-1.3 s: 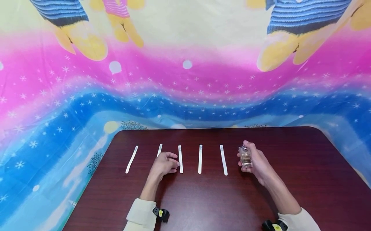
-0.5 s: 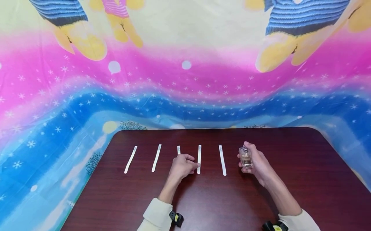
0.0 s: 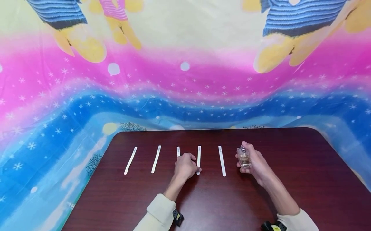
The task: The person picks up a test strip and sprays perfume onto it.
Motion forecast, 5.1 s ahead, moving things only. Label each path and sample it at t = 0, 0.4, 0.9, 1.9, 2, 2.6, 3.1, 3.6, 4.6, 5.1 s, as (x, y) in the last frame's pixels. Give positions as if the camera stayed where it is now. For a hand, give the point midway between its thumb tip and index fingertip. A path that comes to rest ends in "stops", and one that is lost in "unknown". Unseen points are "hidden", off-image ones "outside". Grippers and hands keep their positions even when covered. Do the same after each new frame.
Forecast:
white paper test strip: (199, 160) (201, 159) (205, 159) (210, 157) (211, 157) (213, 156) (213, 158) (213, 159) (220, 160) (224, 160)
left hand: (200, 166) (200, 166) (200, 167) (213, 164) (214, 163) (216, 164) (215, 165) (216, 166) (224, 167) (228, 168)

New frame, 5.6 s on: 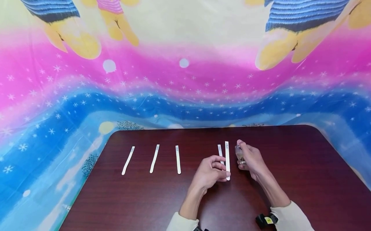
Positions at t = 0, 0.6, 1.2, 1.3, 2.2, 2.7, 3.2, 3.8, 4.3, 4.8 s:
white paper test strip: (227, 160) (225, 159) (222, 159) (221, 158) (213, 157) (209, 157) (206, 158) (204, 158) stops
left hand: (231, 168) (228, 167) (225, 166) (224, 166) (215, 164) (212, 164) (208, 163) (205, 163) stops

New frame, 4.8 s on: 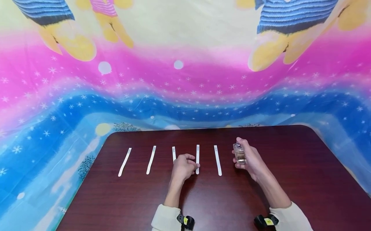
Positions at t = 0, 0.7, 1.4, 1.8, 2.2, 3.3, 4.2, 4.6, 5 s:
glass perfume bottle: (239, 154) (244, 154) (250, 156) (248, 156) (250, 156) (259, 154) (258, 154) (260, 154) (261, 153)
white paper test strip: (217, 160) (217, 160) (218, 160) (221, 159) (224, 161) (239, 158) stops
left hand: (200, 163) (215, 165) (222, 166) (220, 166) (226, 169) (243, 167) stops
right hand: (237, 143) (242, 143) (248, 144) (246, 144) (248, 145) (257, 144) stops

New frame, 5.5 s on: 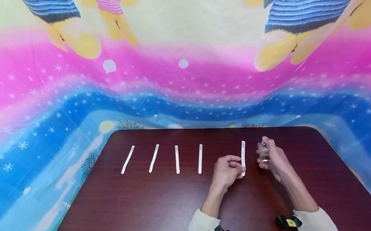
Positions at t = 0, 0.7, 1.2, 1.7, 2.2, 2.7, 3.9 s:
white paper test strip: (243, 158) (236, 157) (231, 156) (228, 158) (226, 160) stops
left hand: (246, 165) (239, 164) (234, 164) (231, 164) stops

